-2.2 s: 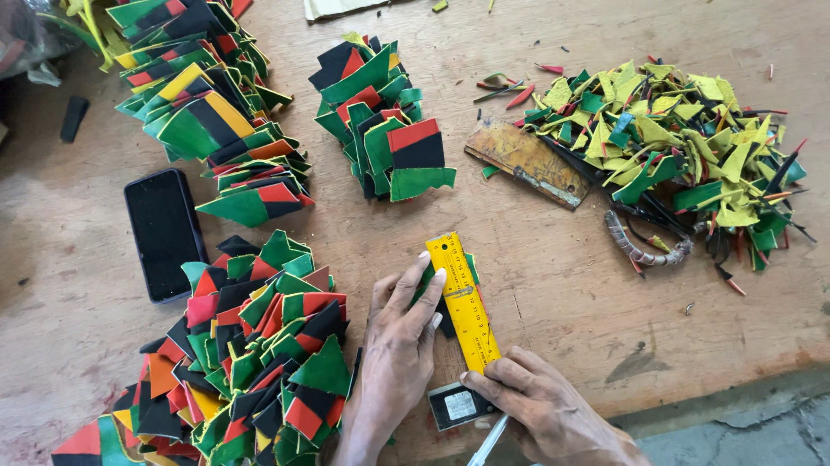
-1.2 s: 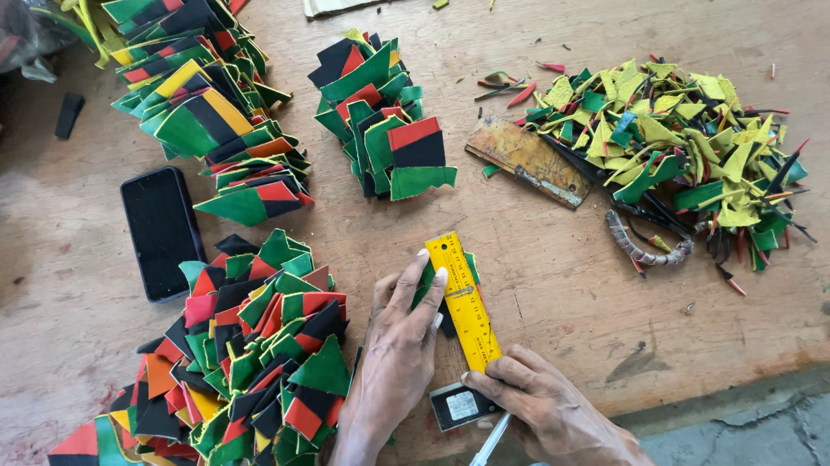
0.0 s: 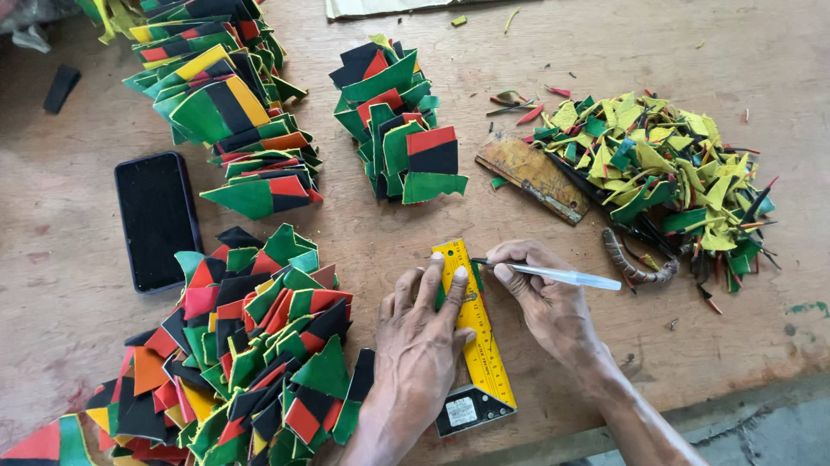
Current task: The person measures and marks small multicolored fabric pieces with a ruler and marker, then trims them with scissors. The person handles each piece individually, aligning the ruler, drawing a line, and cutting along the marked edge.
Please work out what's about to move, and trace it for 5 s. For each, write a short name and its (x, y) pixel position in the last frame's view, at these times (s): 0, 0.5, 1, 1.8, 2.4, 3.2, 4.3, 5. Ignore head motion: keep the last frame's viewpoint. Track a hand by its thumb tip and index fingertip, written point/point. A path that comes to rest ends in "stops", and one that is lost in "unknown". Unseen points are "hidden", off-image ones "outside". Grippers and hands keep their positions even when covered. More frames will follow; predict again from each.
yellow try square ruler: (475, 330) (476, 332) (476, 332) (546, 295) (548, 283) (544, 271) (447, 335) (451, 334)
white marker pen: (550, 273) (552, 307) (590, 377) (524, 382) (503, 387) (463, 327) (442, 460) (463, 460)
green, black and red fabric piece: (451, 295) (453, 297) (452, 298) (446, 226) (419, 178) stops
green, black and red fabric piece: (357, 392) (357, 392) (357, 392) (357, 392) (357, 392) (424, 318) (441, 316) (442, 322)
left hand: (469, 338)/(460, 274) (470, 339)/(461, 274) (471, 338)/(460, 280) (428, 236)/(428, 214) (426, 274)/(428, 232) (391, 333)/(400, 293) (429, 349)/(421, 308) (431, 348)/(444, 298)
right hand: (498, 272)/(493, 262) (501, 292)/(498, 279) (523, 357)/(523, 346) (520, 393)/(528, 345) (507, 388)/(507, 340) (472, 323)/(457, 283) (475, 444)/(446, 402) (479, 446)/(449, 403)

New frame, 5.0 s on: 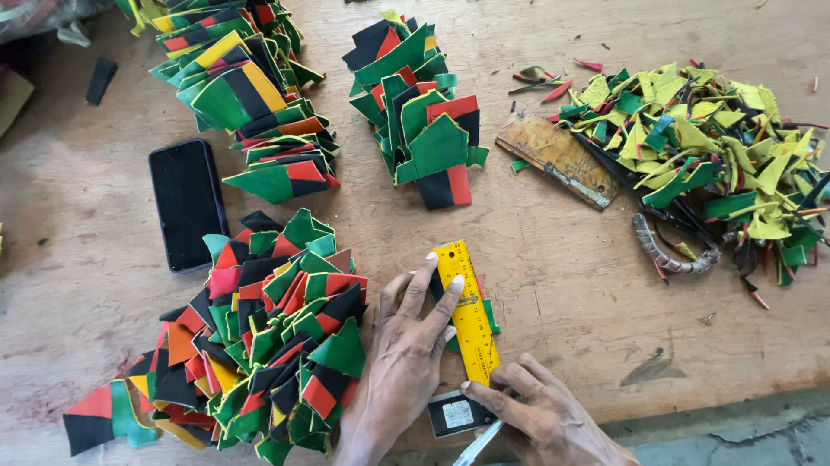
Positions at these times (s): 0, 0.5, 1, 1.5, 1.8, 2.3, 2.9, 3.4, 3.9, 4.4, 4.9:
yellow try square ruler: (469, 320) (471, 320) (474, 319) (476, 318) (477, 316) (479, 317) (480, 317) (480, 324) (473, 324) (476, 326) (477, 292)
white marker pen: (480, 444) (485, 442) (494, 443) (499, 441) (500, 440) (502, 440) (502, 440) (605, 390) (564, 362) (608, 408) (546, 383)
left hand: (449, 333)/(462, 283) (450, 332)/(462, 282) (454, 336)/(462, 282) (454, 334)/(462, 284) (455, 334)/(464, 283) (456, 335)/(464, 284) (456, 333)/(463, 284) (477, 333)/(455, 285) (476, 333)/(454, 284) (478, 337)/(458, 286) (445, 321)/(425, 258)
right hand: (497, 432)/(467, 388) (498, 432)/(471, 389) (505, 430)/(473, 389) (505, 426)/(475, 387) (505, 429)/(477, 387) (505, 427)/(478, 387) (499, 435)/(478, 390) (541, 368)/(524, 344) (509, 337)/(501, 323) (534, 380)/(529, 372) (550, 385)/(549, 350)

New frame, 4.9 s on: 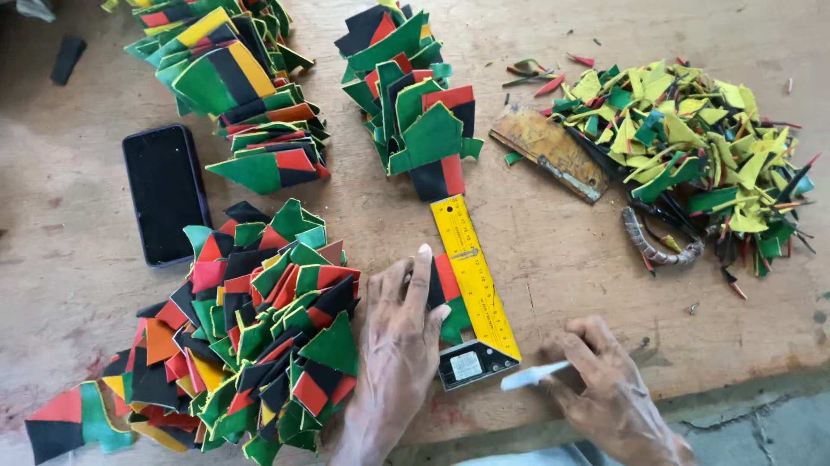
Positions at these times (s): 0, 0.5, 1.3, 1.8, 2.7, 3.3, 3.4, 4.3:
yellow try square ruler: (475, 285) (549, 272) (472, 312) (471, 313) (475, 314) stops
white marker pen: (538, 374) (520, 346) (456, 435) (450, 436) (464, 442) (468, 442) (468, 442) (582, 298)
green, black and red fabric piece: (447, 295) (447, 297) (452, 299) (464, 296) stops
left hand: (441, 314)/(423, 250) (443, 316)/(391, 250) (448, 296)/(436, 322) (460, 334)/(457, 277) (463, 339)/(469, 279) (467, 343)/(467, 281) (472, 346)/(467, 280) (477, 345)/(466, 281)
right hand: (541, 377)/(541, 342) (525, 375)/(528, 318) (501, 425)/(475, 381) (491, 427)/(466, 378) (493, 428)/(473, 379) (496, 430)/(472, 380) (496, 430)/(472, 380) (528, 287)/(522, 273)

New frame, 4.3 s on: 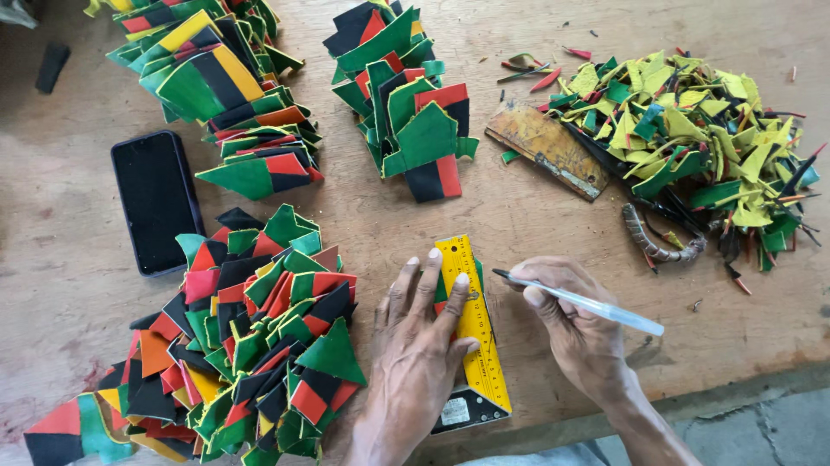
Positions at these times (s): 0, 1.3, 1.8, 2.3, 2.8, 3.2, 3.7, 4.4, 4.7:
yellow try square ruler: (473, 324) (472, 325) (471, 324) (474, 323) (478, 322) (472, 317) (539, 279) (538, 270) (542, 264)
white marker pen: (581, 302) (584, 383) (584, 378) (569, 301) (585, 337) (465, 432) (518, 382) (516, 377) (520, 370)
green, black and red fabric piece: (458, 303) (457, 303) (456, 302) (457, 303) (459, 302) (457, 305) (461, 297) (418, 132) (421, 126)
left hand: (474, 350)/(462, 285) (473, 349)/(463, 281) (474, 350)/(463, 283) (476, 350)/(462, 284) (475, 350)/(464, 282) (457, 328)/(436, 258) (450, 329)/(437, 266) (459, 228)/(453, 181) (445, 299)/(440, 266)
right hand: (526, 291)/(519, 276) (527, 364)/(521, 355) (525, 358)/(518, 348) (510, 292)/(506, 284) (521, 326)/(514, 315) (487, 441)/(465, 379) (530, 389)/(520, 339) (531, 379)/(519, 329) (533, 374)/(521, 321)

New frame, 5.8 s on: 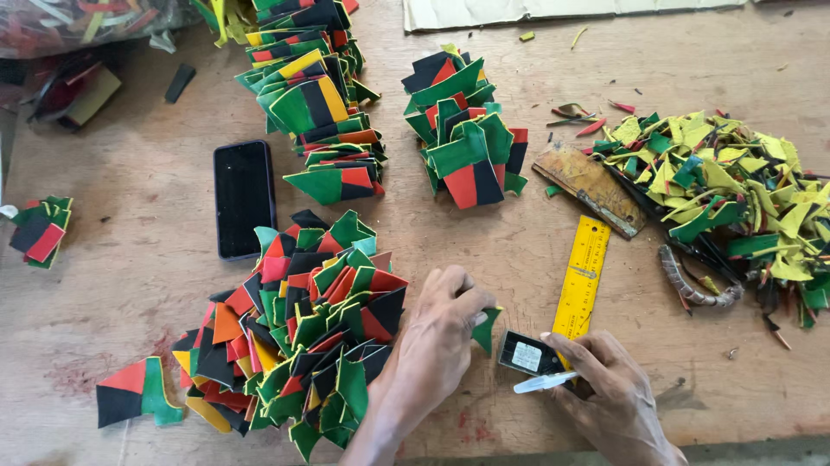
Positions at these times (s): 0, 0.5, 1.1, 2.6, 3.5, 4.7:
yellow try square ruler: (577, 295) (576, 288) (618, 299) stops
white marker pen: (547, 381) (566, 381) (336, 267) (618, 203) (660, 232) (660, 232)
scissors with wrapped handle: (691, 251) (691, 251) (691, 251) (691, 251) (691, 251) (720, 264)
green, black and red fabric piece: (468, 167) (468, 167) (468, 167) (468, 167) (503, 208) (522, 306)
green, black and red fabric piece: (480, 329) (402, 317) hidden (349, 335) stops
small stack of multicolored fabric pieces: (460, 127) (460, 127) (460, 127) (460, 127) (491, 160) (527, 255)
large heap of multicolored fabric pieces: (292, 326) (292, 326) (295, 349) (261, 319) stops
left hand: (472, 324)/(492, 307) (409, 349)/(419, 310) (388, 355)/(378, 304) (551, 315)/(564, 275) (516, 188)/(462, 118) (545, 316)/(500, 202)
right hand: (554, 391)/(550, 335) (534, 373)/(544, 309) (388, 298)/(341, 237) (600, 254)/(638, 187) (453, 104)/(455, 82) (749, 276)/(767, 241)

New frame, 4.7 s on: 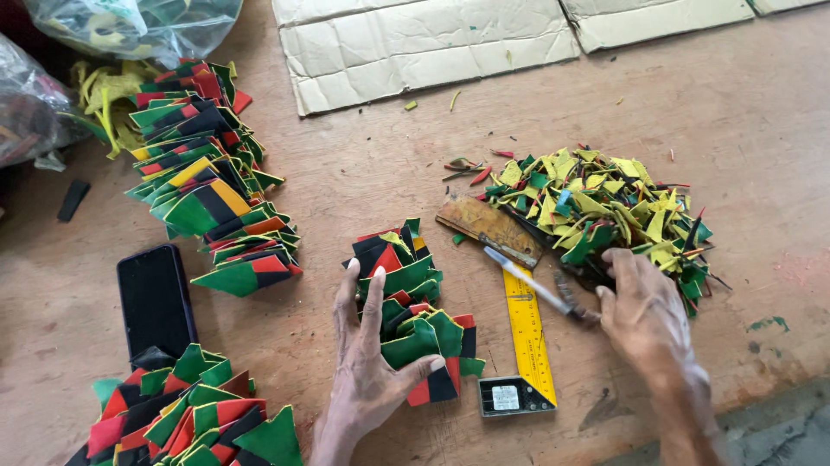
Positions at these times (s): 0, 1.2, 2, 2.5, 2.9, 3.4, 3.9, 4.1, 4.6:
scissors with wrapped handle: (590, 278) (562, 294) (579, 307) (522, 336) (480, 331) (443, 324) (446, 318) stops
green, black and red fabric piece: (427, 356) (422, 339) (434, 311) (383, 288) (353, 254) (342, 249) (351, 245) (354, 246) (358, 249)
small stack of multicolored fabric pieces: (412, 311) (406, 294) (415, 274) stops
left hand: (440, 364)/(375, 269) (429, 365)/(362, 297) (429, 334)/(400, 318) (369, 295)/(355, 269) (353, 278)/(328, 243) (345, 287)/(316, 241) (359, 282)/(325, 236) (363, 281)/(327, 235) (366, 283)/(333, 238)
right hand: (601, 289)/(605, 257) (524, 348)/(530, 321) (542, 353)/(541, 340) (495, 374)/(502, 376) (451, 373)/(458, 375) (417, 383)/(413, 371) (422, 376)/(431, 372) (422, 375)/(430, 372) (428, 374)/(438, 374)

